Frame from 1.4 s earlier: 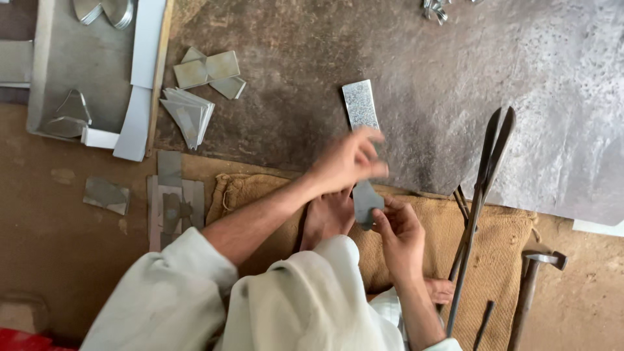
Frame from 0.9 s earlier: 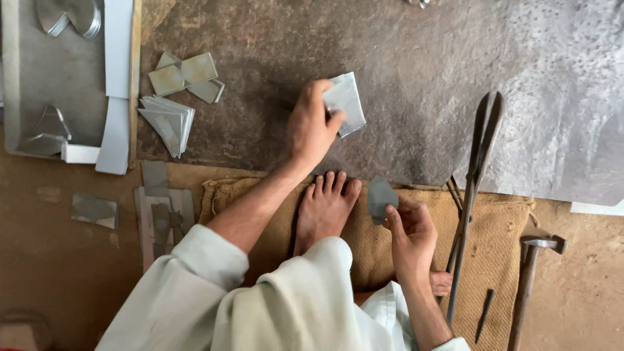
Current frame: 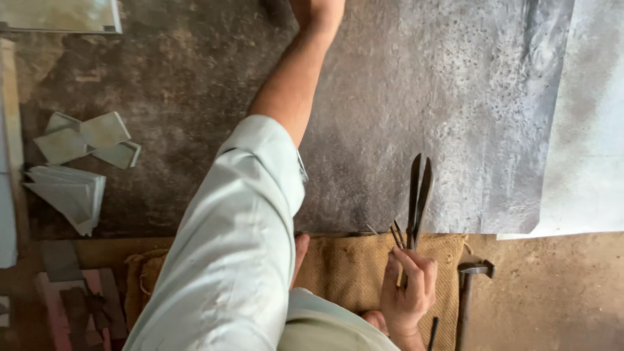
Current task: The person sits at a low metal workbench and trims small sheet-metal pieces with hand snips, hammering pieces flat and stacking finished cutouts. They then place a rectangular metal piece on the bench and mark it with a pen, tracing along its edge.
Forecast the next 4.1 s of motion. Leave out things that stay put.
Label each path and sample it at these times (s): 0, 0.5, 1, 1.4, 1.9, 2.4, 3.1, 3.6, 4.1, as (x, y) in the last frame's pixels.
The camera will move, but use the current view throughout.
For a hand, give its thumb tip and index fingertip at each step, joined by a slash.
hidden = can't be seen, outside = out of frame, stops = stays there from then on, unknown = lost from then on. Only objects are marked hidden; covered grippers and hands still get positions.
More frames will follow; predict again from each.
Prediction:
grey diamond-shaped metal template: (374, 232) (375, 237) (391, 234) (343, 202) (330, 208) (239, 193) (281, 188) (305, 204) (308, 196)
stack of galvanized metal rectangles: (282, 159) (283, 160) (283, 160) (283, 160) (283, 160) (272, 170) (326, 167) stops
rectangular galvanized metal piece: hidden hidden outside (339, 192) (331, 210) (240, 194) (282, 189) (306, 205) (309, 196)
right hand: (391, 254)/(398, 250) (390, 257)/(396, 251) (398, 246)/(408, 239) (355, 212)/(363, 205) (336, 220)/(348, 217) (275, 200)/(296, 174) (305, 201)/(309, 188) (316, 221)/(321, 209) (440, 289)/(455, 288)

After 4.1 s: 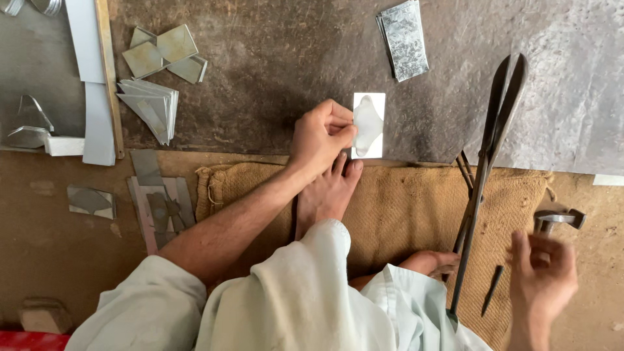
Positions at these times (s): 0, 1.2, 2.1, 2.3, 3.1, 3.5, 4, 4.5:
grey diamond-shaped metal template: (367, 125) (355, 115) (358, 114) (361, 113) (362, 116) stops
stack of galvanized metal rectangles: (404, 40) (404, 40) (404, 40) (404, 40) (412, 44) (420, 48) (420, 48) hidden
rectangular galvanized metal piece: (369, 125) (357, 116) (359, 115) (361, 114) (363, 118) stops
black scribing pen: (491, 290) (378, 150) (369, 149) (369, 145) (441, 79) (388, 62) (375, 69) (368, 69)
left hand: (354, 128)/(350, 119) (344, 117)/(339, 109) (349, 120)/(335, 104) (350, 123)/(352, 114) (340, 138)/(352, 120) (343, 139)/(351, 121) (345, 141)/(357, 115) (347, 138)/(356, 118)
right hand: (510, 240)/(529, 241) (379, 152)/(383, 144) (365, 153)/(368, 140) (362, 145)/(368, 137) (417, 80)/(416, 76) (359, 86)/(363, 84) (355, 95)/(354, 92) (358, 90)/(354, 84)

